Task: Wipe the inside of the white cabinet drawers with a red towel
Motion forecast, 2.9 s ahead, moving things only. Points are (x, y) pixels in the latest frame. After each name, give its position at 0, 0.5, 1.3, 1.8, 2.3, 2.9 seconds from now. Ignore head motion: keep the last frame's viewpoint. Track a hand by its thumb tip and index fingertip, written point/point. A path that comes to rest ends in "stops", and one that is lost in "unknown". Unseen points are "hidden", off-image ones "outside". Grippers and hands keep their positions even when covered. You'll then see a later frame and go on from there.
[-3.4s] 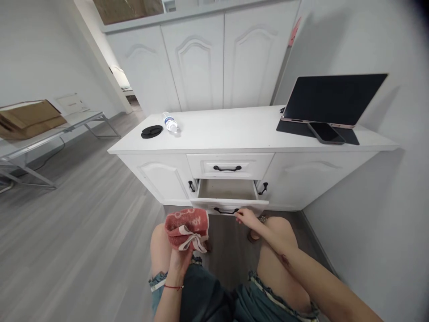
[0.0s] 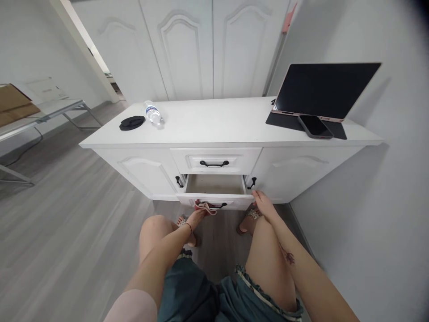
red towel: (205, 207) (191, 201) (226, 198) (219, 197) (188, 193) (164, 188)
left hand: (197, 216)/(201, 212) (183, 210)/(195, 210) (222, 205)/(235, 203) (216, 200)/(225, 192) (181, 196)/(188, 188) (164, 188)/(162, 182)
right hand: (252, 190)/(252, 197) (252, 191)/(251, 196) (252, 192)/(249, 194) (252, 191)/(250, 195) (231, 201)/(231, 202) (214, 209)/(211, 208)

